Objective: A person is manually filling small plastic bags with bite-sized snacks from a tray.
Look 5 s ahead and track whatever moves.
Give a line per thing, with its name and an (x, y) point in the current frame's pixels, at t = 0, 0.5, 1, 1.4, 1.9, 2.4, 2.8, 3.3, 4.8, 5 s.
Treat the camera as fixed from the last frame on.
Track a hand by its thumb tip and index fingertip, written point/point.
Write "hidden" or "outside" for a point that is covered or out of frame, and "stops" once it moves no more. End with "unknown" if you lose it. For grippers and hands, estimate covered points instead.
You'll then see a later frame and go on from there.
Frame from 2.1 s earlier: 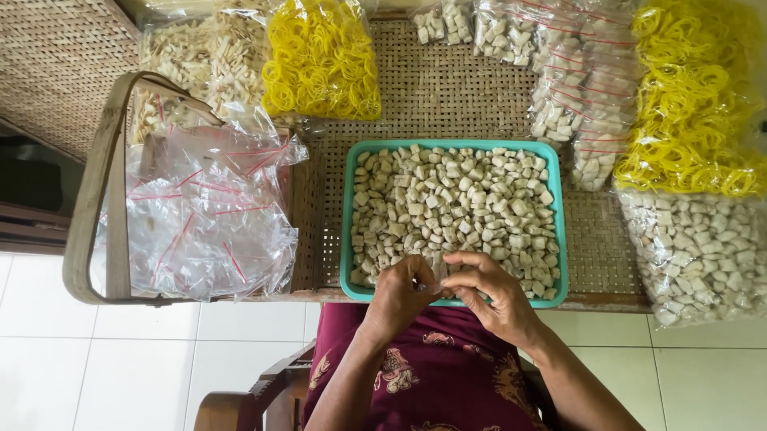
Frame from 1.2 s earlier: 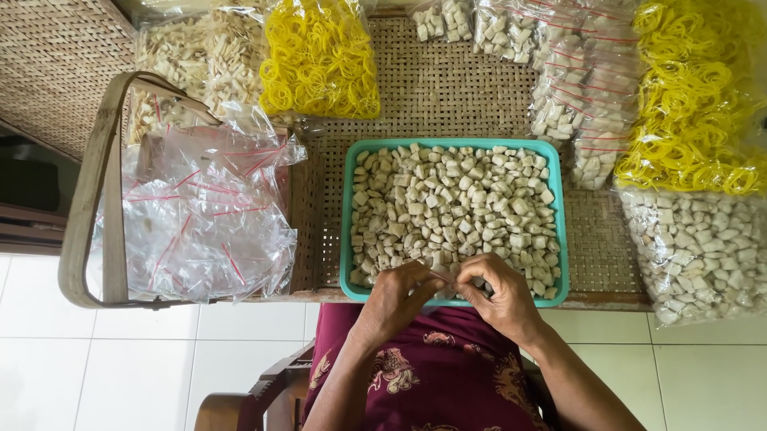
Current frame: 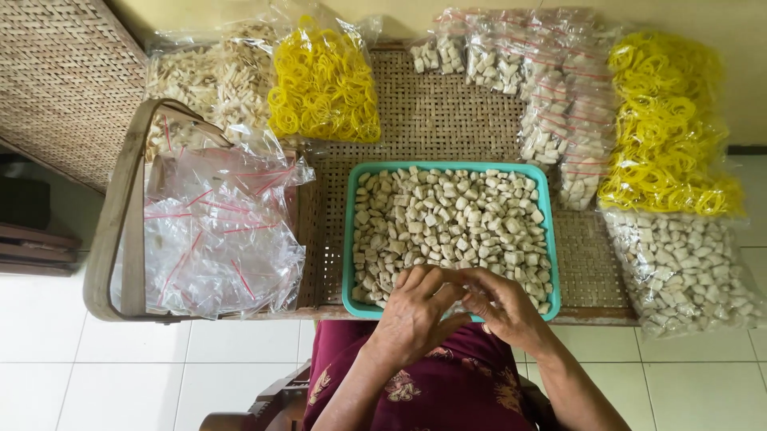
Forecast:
small clear zip bag: (461, 305) (436, 284) (439, 318) (436, 314) (414, 269) (389, 261) (404, 254) (429, 237) (433, 238) (436, 241)
left hand: (470, 317)/(459, 296) (422, 278)/(420, 282) (436, 308)/(445, 286) (410, 308)/(423, 311) (389, 267)/(400, 265) (366, 255)/(378, 255) (382, 251)/(391, 248) (408, 232)/(411, 234) (415, 247)/(422, 243) (422, 246)/(425, 240)
right hand: (464, 301)/(446, 277) (459, 294)/(453, 288) (465, 325)/(460, 317) (468, 309)/(460, 285) (454, 261)/(456, 221) (475, 214)/(462, 205) (456, 250)/(453, 236) (459, 233)/(457, 220) (436, 255)/(429, 251) (438, 260)/(433, 259)

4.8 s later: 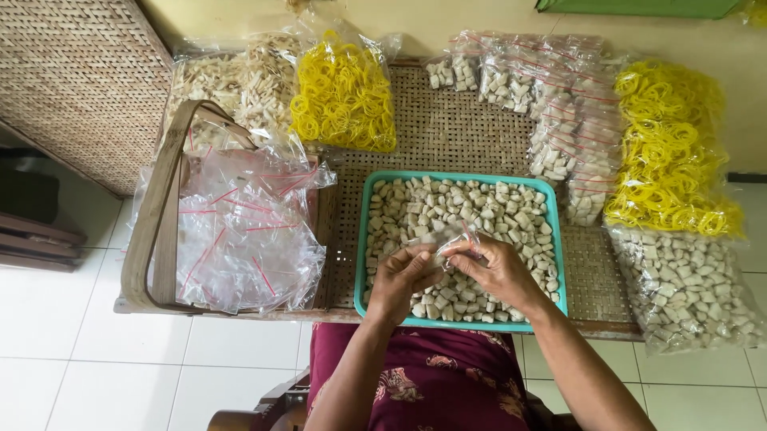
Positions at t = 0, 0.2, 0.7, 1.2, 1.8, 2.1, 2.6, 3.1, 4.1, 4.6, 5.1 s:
small clear zip bag: (446, 245) (449, 248) (391, 224) (405, 231) (415, 241) (409, 241) (416, 246) (425, 252) (428, 259) (428, 257) (434, 248)
left hand: (428, 253)/(433, 250) (434, 253)/(437, 247) (371, 236)/(373, 224) (394, 247)/(390, 229) (410, 256)/(403, 232) (403, 256)/(396, 232) (409, 258)/(403, 234) (416, 265)/(411, 242) (424, 268)/(421, 245) (423, 267)/(419, 245) (428, 263)/(422, 246)
right hand: (450, 261)/(442, 257) (451, 266)/(445, 265) (505, 268)/(493, 245) (482, 252)/(478, 236) (473, 262)/(466, 253) (470, 263)/(465, 245) (472, 270)/(465, 257) (480, 246)/(474, 234) (472, 255)/(475, 244) (476, 253)/(479, 243) (466, 267)/(461, 253)

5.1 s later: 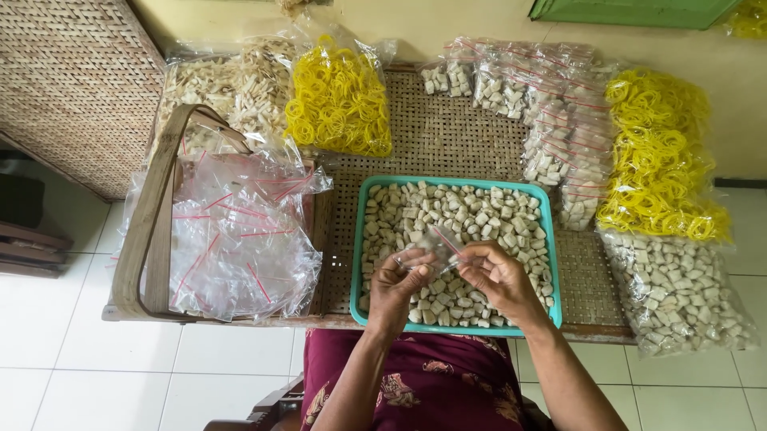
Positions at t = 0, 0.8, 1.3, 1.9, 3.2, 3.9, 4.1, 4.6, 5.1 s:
small clear zip bag: (433, 251) (444, 269) (442, 277) (443, 276) (449, 255) (451, 255) (452, 257) (457, 265) (446, 275)
beige snack piece: hidden hidden (454, 264) hidden (449, 260) (441, 262) (441, 263) (434, 263) (432, 289)
left hand: (426, 267)/(420, 250) (446, 277)/(430, 275) (451, 282)/(431, 275) (453, 279)/(442, 268) (424, 249)/(409, 221) (442, 273)/(441, 265) (444, 276)/(442, 269) (442, 275)/(441, 276) (436, 267)/(445, 270)
right hand: (464, 271)/(460, 257) (471, 261)/(462, 252) (464, 266)/(461, 257) (460, 263)/(451, 257) (464, 272)/(454, 260) (461, 271)/(457, 259) (465, 278)/(456, 272) (472, 291)/(447, 273) (462, 297)/(437, 268)

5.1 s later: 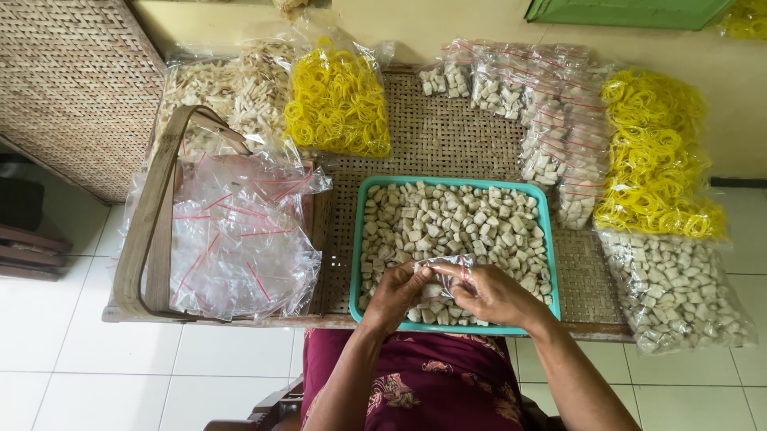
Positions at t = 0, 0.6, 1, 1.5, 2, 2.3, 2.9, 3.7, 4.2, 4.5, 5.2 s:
small clear zip bag: (446, 274) (437, 261) (436, 263) (437, 274) (445, 273) (440, 271) (441, 269) (447, 274) (441, 279) (413, 253) (404, 238)
beige snack piece: hidden (514, 226) (478, 249) (462, 265) (461, 266) (454, 267) (450, 271) (440, 275) hidden hidden hidden
left hand: (436, 266)/(444, 269) (415, 254)/(430, 254) (415, 257)/(429, 256) (418, 264)/(430, 260) (425, 267)/(438, 269) (423, 264)/(434, 264) (423, 262)/(433, 262) (431, 267)/(441, 266) (431, 270)/(438, 266) (394, 245)/(404, 242) (399, 255)/(394, 235)
right hand: (461, 296)/(437, 268) (519, 233)/(512, 219) (489, 258)/(478, 239) (474, 270)/(469, 262) (468, 266)/(467, 256) (468, 280)/(462, 263) (472, 284)/(460, 265) (468, 285)/(455, 278) (467, 297)/(457, 296) (512, 240)/(498, 215) (498, 259)/(491, 249)

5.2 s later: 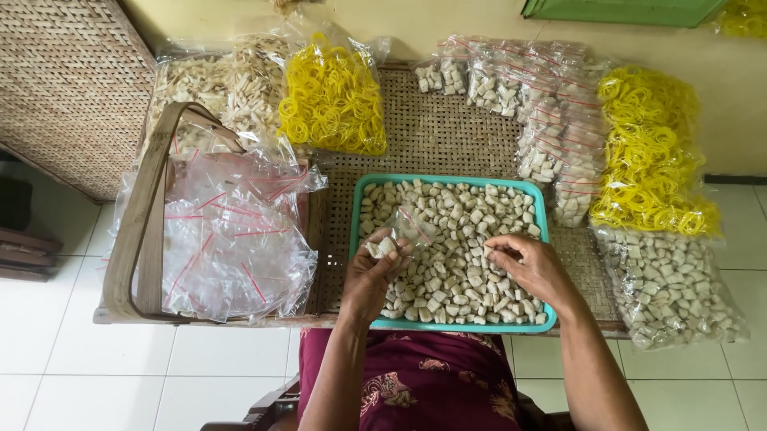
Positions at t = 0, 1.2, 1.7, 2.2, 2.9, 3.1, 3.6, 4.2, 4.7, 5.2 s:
small clear zip bag: (400, 236) (433, 266) (437, 270) (436, 263) (440, 278) (441, 286) (447, 283) (438, 279) stops
beige snack piece: (489, 250) (468, 265) (472, 265) (470, 262) (462, 266) (460, 267) (453, 270) (437, 264) (428, 260) (430, 259)
left hand: (395, 253)/(391, 232) (425, 287)/(425, 257) (426, 288)/(428, 260) (429, 279)/(426, 250) (440, 272)/(449, 265) (450, 285)/(438, 279) (454, 285)/(437, 278) (456, 281)/(447, 265) (451, 272)/(448, 258) (425, 256)/(429, 246)
right hand: (495, 256)/(488, 246) (479, 268)/(472, 260) (483, 267)/(476, 259) (483, 270)/(473, 265) (463, 283)/(458, 279) (465, 280)/(459, 276) (471, 276)/(464, 267) (449, 265)/(443, 263) (456, 270)/(442, 261) (460, 267)/(443, 258)

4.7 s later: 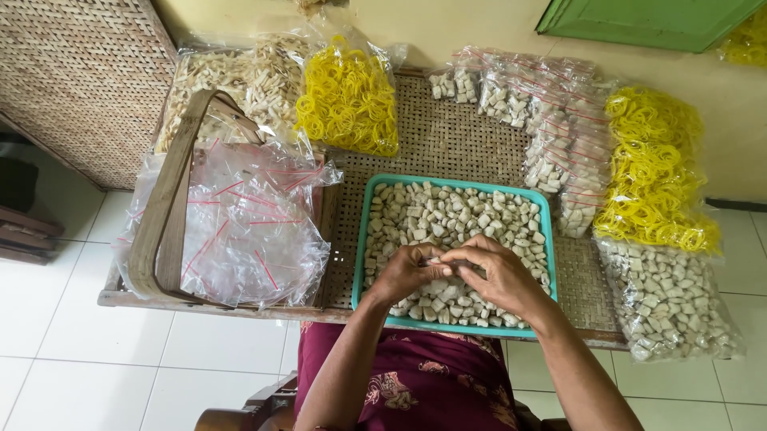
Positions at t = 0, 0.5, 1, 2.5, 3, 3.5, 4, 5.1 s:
small clear zip bag: (441, 279) (443, 279) (446, 277) (447, 241) (415, 237) (421, 254) (442, 274) (441, 284)
left hand: (457, 274)/(454, 261) (432, 257)/(437, 248) (441, 256)/(442, 253) (441, 247)/(434, 218) (399, 240)/(402, 230) (414, 261)/(408, 241) (433, 277)/(430, 259) (429, 275)/(433, 272)
right hand: (463, 272)/(449, 263) (466, 269)/(450, 260) (468, 269)/(449, 264) (462, 244)/(448, 233) (469, 268)/(454, 247) (450, 314)/(441, 307) (488, 280)/(490, 266) (480, 287)/(479, 278)

